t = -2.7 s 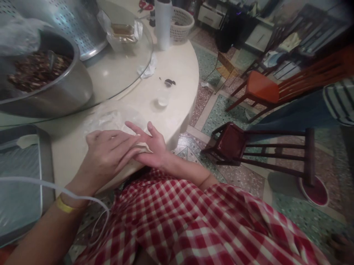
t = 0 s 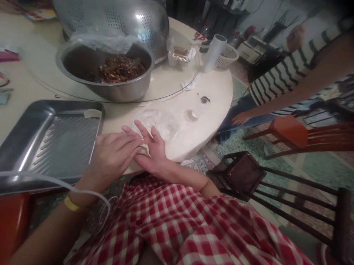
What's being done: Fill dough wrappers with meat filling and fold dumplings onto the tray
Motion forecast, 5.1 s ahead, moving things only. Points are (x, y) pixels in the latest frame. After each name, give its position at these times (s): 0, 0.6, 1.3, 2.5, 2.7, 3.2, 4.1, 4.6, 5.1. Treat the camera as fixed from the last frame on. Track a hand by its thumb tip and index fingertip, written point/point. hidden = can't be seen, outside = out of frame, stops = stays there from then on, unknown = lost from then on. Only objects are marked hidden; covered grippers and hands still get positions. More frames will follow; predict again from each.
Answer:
folded dumpling: (144, 149) (141, 154) (142, 153) (88, 127) (93, 125) (95, 125) (96, 126) (90, 122) (90, 122)
left hand: (137, 149)/(142, 144) (135, 152)/(145, 148) (139, 152)/(141, 153) (83, 122)/(84, 126) (89, 121)/(90, 126) (87, 120)/(91, 120) (86, 123)/(85, 126) (140, 144)/(146, 145) (149, 142)/(147, 138)
right hand: (149, 128)/(135, 122) (142, 130)/(126, 123) (141, 131)/(125, 124) (163, 109)/(148, 104) (166, 109)/(152, 103) (166, 109)/(153, 105) (166, 111)/(154, 106) (163, 130)/(158, 127) (157, 142)/(152, 140)

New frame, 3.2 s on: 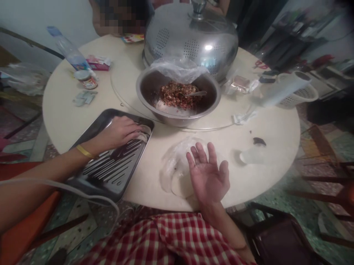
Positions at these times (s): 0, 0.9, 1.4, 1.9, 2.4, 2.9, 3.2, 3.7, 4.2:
left hand: (139, 133)/(140, 131) (136, 134)/(134, 134) (185, 187)/(187, 185) (186, 174)/(183, 166) (181, 167)/(182, 167) (179, 168)/(183, 165) (179, 169)/(183, 166) (181, 172)/(182, 165) (179, 172)/(181, 165)
right hand: (226, 157)/(210, 145) (225, 157)/(211, 146) (214, 178)/(208, 171) (195, 179)/(189, 172) (187, 170)/(183, 171) (188, 168)/(184, 169) (188, 168)/(184, 170) (188, 169)/(185, 165) (187, 167)/(186, 166)

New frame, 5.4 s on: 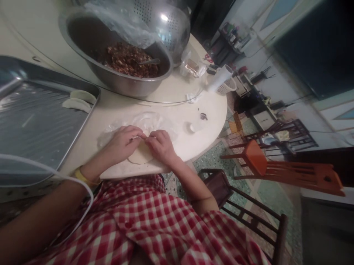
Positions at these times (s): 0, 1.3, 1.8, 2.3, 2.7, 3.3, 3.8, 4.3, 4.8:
round dough wrapper: (141, 151) (142, 151) (141, 151) (140, 135) (141, 120) (141, 110) (137, 111) (138, 113) (141, 118)
left hand: (139, 137)/(144, 139) (138, 150)/(137, 152) (137, 139)/(138, 142) (120, 119)/(142, 119) (125, 107)/(147, 106) (134, 98)/(147, 92) (139, 105)/(147, 99) (140, 109)/(147, 100) (137, 105)/(146, 101)
right hand: (146, 141)/(144, 143) (139, 158)/(143, 148) (145, 144)/(145, 146) (143, 123)/(146, 124) (163, 111)/(161, 109) (154, 100)/(156, 100) (149, 99)/(148, 98) (149, 99)/(148, 102) (155, 98)/(152, 105)

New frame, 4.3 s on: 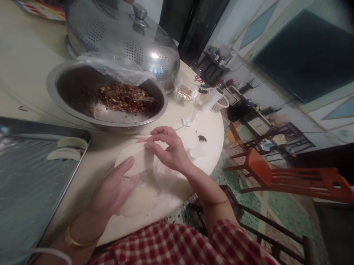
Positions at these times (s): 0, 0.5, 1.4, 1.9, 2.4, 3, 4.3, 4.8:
round dough wrapper: (134, 157) (139, 161) (142, 164) (143, 162) (128, 156) (123, 159) stops
metal spoon: (144, 99) (144, 99) (144, 99) (144, 99) (144, 99) (139, 100) (134, 89) (120, 87)
left hand: (137, 155)/(144, 139) (134, 151)/(143, 140) (136, 151)/(148, 146) (134, 151)/(148, 144) (110, 144)/(132, 137) (106, 151)/(123, 138) (106, 151)/(130, 141) (107, 152)/(125, 138)
right hand: (146, 142)/(145, 145) (152, 139)/(150, 147) (144, 151)/(149, 151) (143, 146)/(148, 149) (157, 104)/(155, 100) (147, 100)/(144, 101) (136, 79)/(134, 90) (120, 82)/(119, 89)

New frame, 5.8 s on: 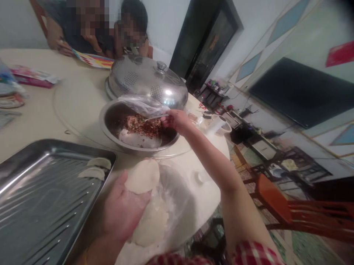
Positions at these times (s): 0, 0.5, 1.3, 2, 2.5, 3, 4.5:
metal spoon: (153, 119) (167, 163) (170, 168) (172, 170) (171, 171) (165, 176) (170, 132)
spoonful of meat filling: (141, 122) (147, 171) (148, 171) (151, 173) (149, 173) (146, 175) (145, 173)
right hand: (164, 106)/(162, 117) (187, 146)/(183, 153) (197, 171)/(187, 172) (203, 176)/(192, 177) (203, 177)/(191, 176) (192, 180)/(181, 179) (190, 127)/(183, 127)

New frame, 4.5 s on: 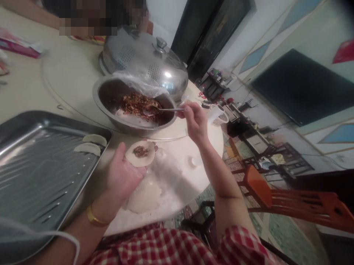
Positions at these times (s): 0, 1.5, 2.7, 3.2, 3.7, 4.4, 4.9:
round dough wrapper: (141, 154) (169, 183) (168, 181) (168, 173) (172, 178) (182, 193) (178, 192)
metal spoon: (166, 110) (157, 96) stops
spoonful of meat filling: (141, 152) (170, 181) (169, 179) (169, 171) (173, 176) (183, 191) (180, 190)
left hand: (124, 145)/(143, 140) (167, 167)/(168, 160) (156, 165)/(171, 156) (155, 162)/(171, 154) (164, 163)/(177, 156) (170, 171)/(189, 170) (166, 168)/(193, 176)
right hand: (186, 106)/(180, 108) (206, 159)/(201, 157) (187, 201)/(181, 182) (200, 167)/(197, 159) (200, 154)/(196, 156) (216, 190)/(186, 175) (177, 188)/(165, 181)

